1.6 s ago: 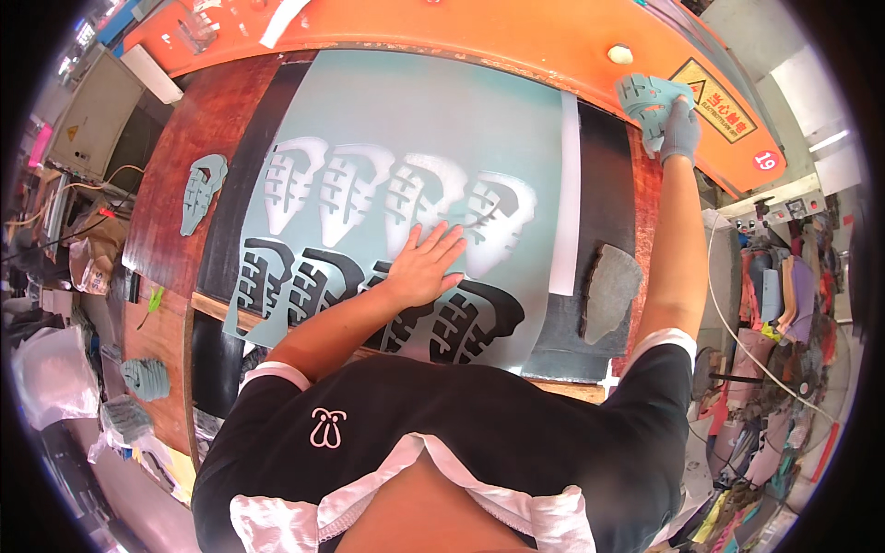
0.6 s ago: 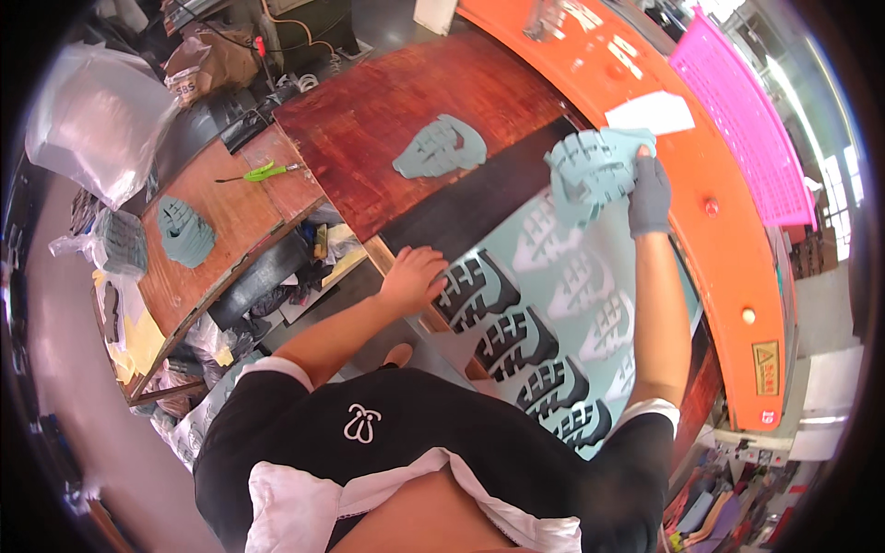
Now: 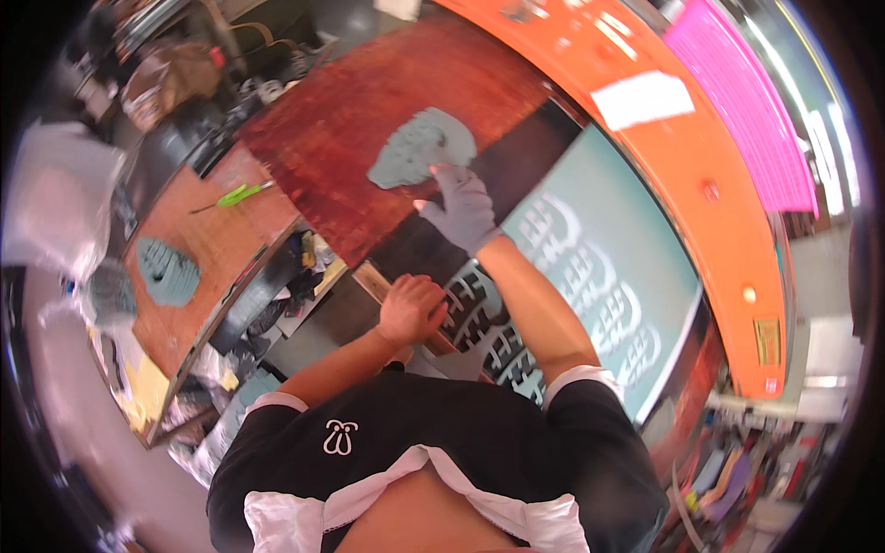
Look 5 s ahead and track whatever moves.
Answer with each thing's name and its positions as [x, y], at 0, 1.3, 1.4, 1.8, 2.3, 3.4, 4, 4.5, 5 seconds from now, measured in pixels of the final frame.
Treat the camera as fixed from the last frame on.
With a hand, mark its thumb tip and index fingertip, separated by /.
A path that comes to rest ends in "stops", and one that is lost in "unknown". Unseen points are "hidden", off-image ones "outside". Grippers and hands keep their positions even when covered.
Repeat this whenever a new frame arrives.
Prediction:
large teal sheet with cutouts: [581, 283] [588, 335] [592, 342] [566, 308] [558, 294] [580, 298] stops
gray cutting die: [653, 416] [653, 416] [653, 416] [653, 416] [653, 416] [658, 408] [657, 415] [641, 326] [568, 219]
left hand: [441, 307]/[440, 295] [423, 374]/[401, 361] [464, 371]/[442, 358] [454, 401]/[463, 391] [445, 382]/[449, 371] [535, 286]/[547, 257] [516, 287]/[518, 257] [508, 288]/[517, 260] [502, 279]/[511, 257]
right hand: [421, 205]/[435, 173] [610, 467]/[619, 469] [613, 459]/[624, 457] [501, 436]/[509, 425] [611, 422]/[603, 418] [657, 401]/[672, 405] [651, 411]/[673, 411] [645, 323]/[655, 313] [544, 215]/[580, 212]

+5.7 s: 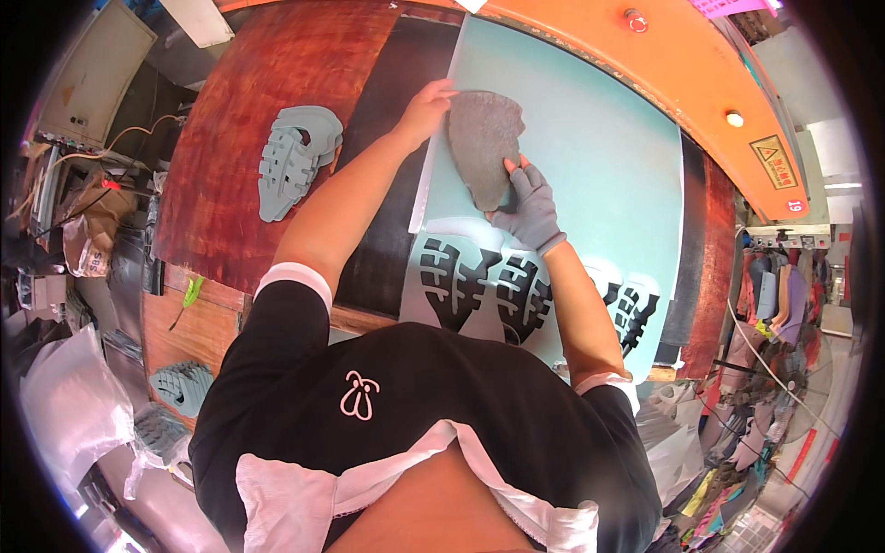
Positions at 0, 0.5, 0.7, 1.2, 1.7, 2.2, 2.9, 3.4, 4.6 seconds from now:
gray cutting die: [484, 141] [486, 145] [487, 143] [486, 146] [496, 97] [496, 97] hidden hidden [501, 143]
red wooden sliding table with black mat: [498, 194] [498, 194] [498, 194] [498, 194] [499, 161] [510, 215] [514, 265] [484, 263] [515, 199]
left hand: [449, 101]/[452, 85] [449, 93]/[455, 86] [450, 90]/[455, 85] [450, 100]/[452, 86] [391, 259]/[385, 259] [405, 275]/[390, 287] [398, 273]/[388, 277] [370, 286]/[356, 294] [447, 175]/[443, 149]
right hand: [492, 212]/[507, 162] [483, 215]/[506, 173] [484, 214]/[508, 173] [486, 222]/[510, 181] [618, 309]/[629, 305] [639, 300]/[648, 293] [672, 321]/[667, 325] [646, 334]/[641, 338] [462, 163]/[502, 134]

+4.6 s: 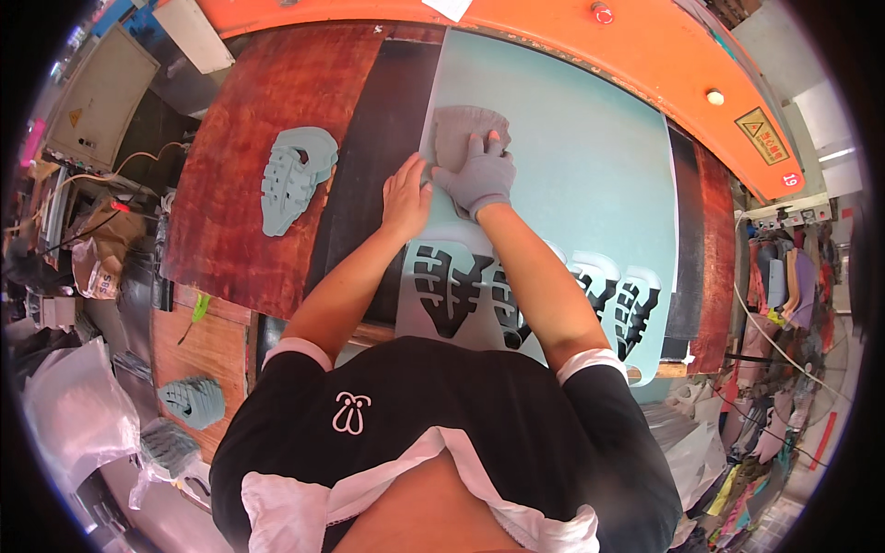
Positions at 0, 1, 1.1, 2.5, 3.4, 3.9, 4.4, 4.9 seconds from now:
gray cutting die: [469, 148] [541, 170] [542, 171] [585, 280] [585, 280] [585, 280] [585, 280] [547, 194]
red wooden sliding table with black mat: [498, 200] [498, 200] [498, 200] [523, 268] [525, 286] [536, 250] [510, 194] [524, 240]
left hand: [427, 185]/[422, 159] [425, 183]/[428, 162] [425, 183]/[428, 162] [379, 279]/[367, 293] [402, 254]/[385, 267] [398, 272]/[381, 286] [363, 292]/[350, 306] [474, 218]/[473, 190]
right hand: [440, 172]/[480, 138] [504, 180]/[539, 156] [504, 181]/[539, 156] [664, 295]/[660, 291] [660, 309]/[656, 316] [675, 313]/[668, 317] [660, 335]/[657, 341] [500, 200]/[539, 168]

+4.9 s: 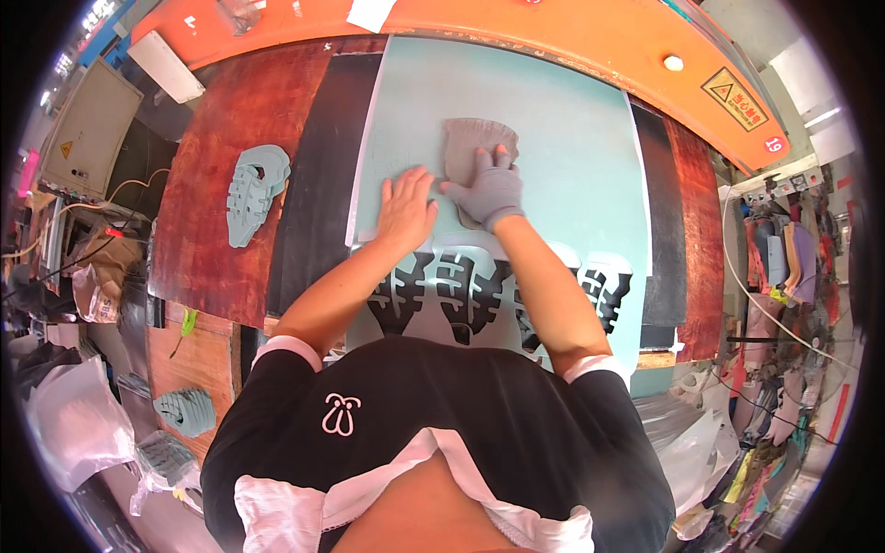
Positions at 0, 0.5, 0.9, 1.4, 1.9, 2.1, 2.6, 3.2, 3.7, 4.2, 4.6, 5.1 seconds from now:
gray cutting die: [478, 160] [494, 156] [549, 171] [543, 176] [544, 177] [537, 167] stops
red wooden sliding table with black mat: [467, 207] [467, 207] [467, 207] [467, 207] [467, 207] [467, 207] [490, 217] [487, 249] [492, 299] [489, 278] [477, 247] [475, 179]
left hand: [429, 204]/[425, 177] [434, 208]/[432, 184] [431, 205]/[431, 182] [430, 205]/[429, 183] [430, 206]/[429, 186] [431, 205]/[433, 187] [337, 297]/[330, 298] [338, 280]/[325, 295] [346, 285]/[337, 297] [347, 270]/[338, 280] [330, 302]/[321, 318] [324, 271]/[313, 287]
right hand: [451, 183]/[487, 152] [485, 152]/[507, 135] [521, 181]/[552, 159] [516, 186]/[545, 163] [566, 192]/[582, 181] [567, 242]/[586, 224] [626, 325]/[638, 325] [676, 272]/[673, 269] [639, 324]/[638, 325] [641, 315]/[639, 316] [655, 331]/[648, 336] [649, 283]/[655, 284]

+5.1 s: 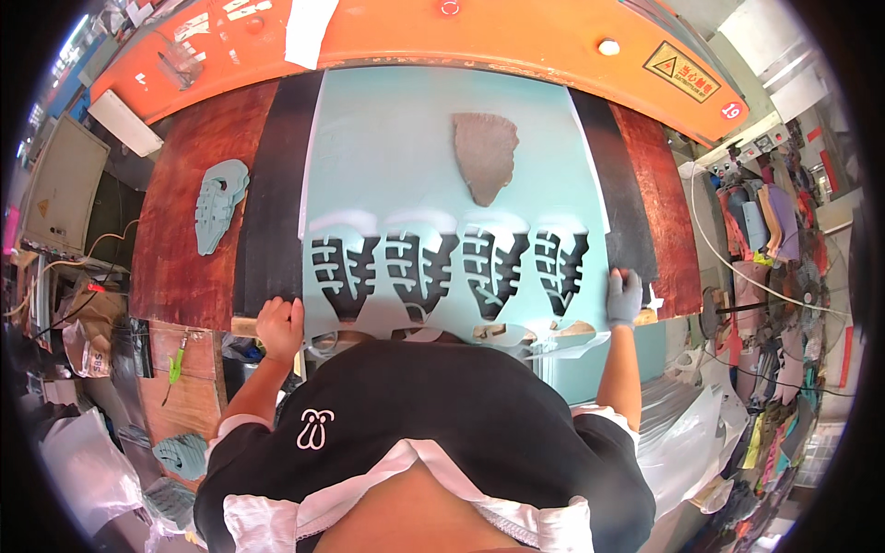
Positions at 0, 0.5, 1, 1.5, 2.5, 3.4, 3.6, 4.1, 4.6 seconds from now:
gray cutting die: [484, 153] [494, 184] [524, 175] [558, 192] stops
red wooden sliding table with black mat: [429, 200] [450, 230] [450, 230] [450, 230] [457, 237] [466, 260] [465, 257] [462, 232] [443, 232]
left hand: [298, 305]/[291, 321] [464, 246]/[463, 221] [463, 249]/[463, 224] [461, 246]/[461, 222] [326, 328]/[320, 332] [311, 285]/[305, 292] [308, 287]/[302, 292] [315, 282]/[306, 293] [324, 338]/[318, 353]
right hand: [614, 273]/[621, 273] [469, 204]/[503, 178] [523, 181]/[531, 168] [537, 204]/[563, 183] [604, 319]/[609, 317] [637, 268]/[632, 265] [610, 280]/[608, 279] [610, 273]/[604, 276] [616, 320]/[615, 325]

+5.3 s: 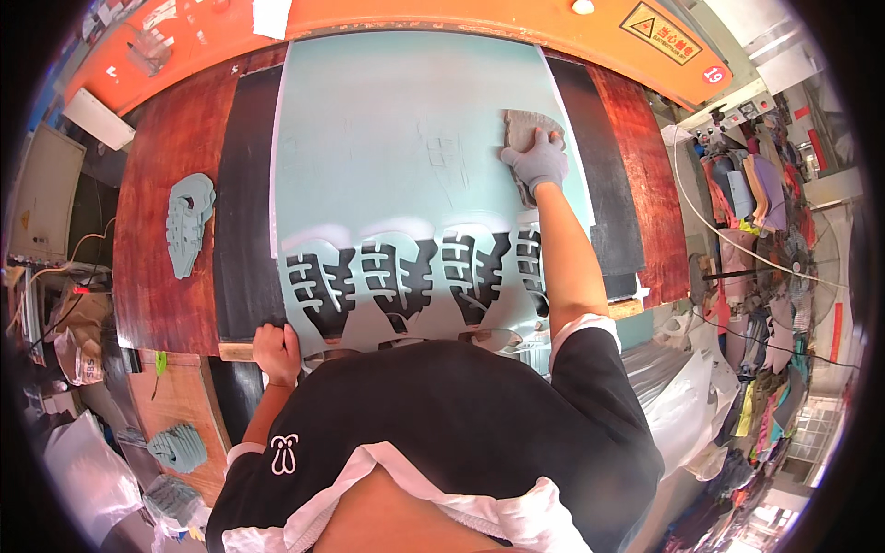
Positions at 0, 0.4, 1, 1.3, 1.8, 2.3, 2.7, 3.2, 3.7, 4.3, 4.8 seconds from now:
large teal sheet with cutouts: [422, 200] [422, 200] [431, 201] [436, 224] [437, 244] [395, 211] [379, 194] [389, 208] [386, 199] [393, 197] [395, 204]
gray cutting die: [532, 148] [603, 177] [627, 230] [627, 230] [627, 230] [627, 230] [627, 230] [627, 230] [627, 230] [627, 230] hidden
bunch of teal cut shoe pieces: hidden hidden hidden hidden hidden [311, 215] [368, 92] [382, 146] [365, 203] [414, 139] [499, 58]
left hand: [288, 329]/[284, 347] [285, 325]/[281, 341] [278, 267]/[287, 275] [281, 318]/[278, 318] [318, 274]/[326, 271] [320, 263]/[342, 248] [315, 269]/[342, 257] [353, 258]/[377, 255] stops
right hand: [507, 159]/[541, 135] [593, 171]/[607, 159] [583, 243]/[585, 250] [588, 290]/[594, 293] [523, 265]/[537, 242] [326, 240]/[325, 226] [386, 51]/[389, 57] [392, 132]/[397, 136] [391, 258]/[372, 233] [432, 106]/[437, 122] [507, 80]/[511, 74]

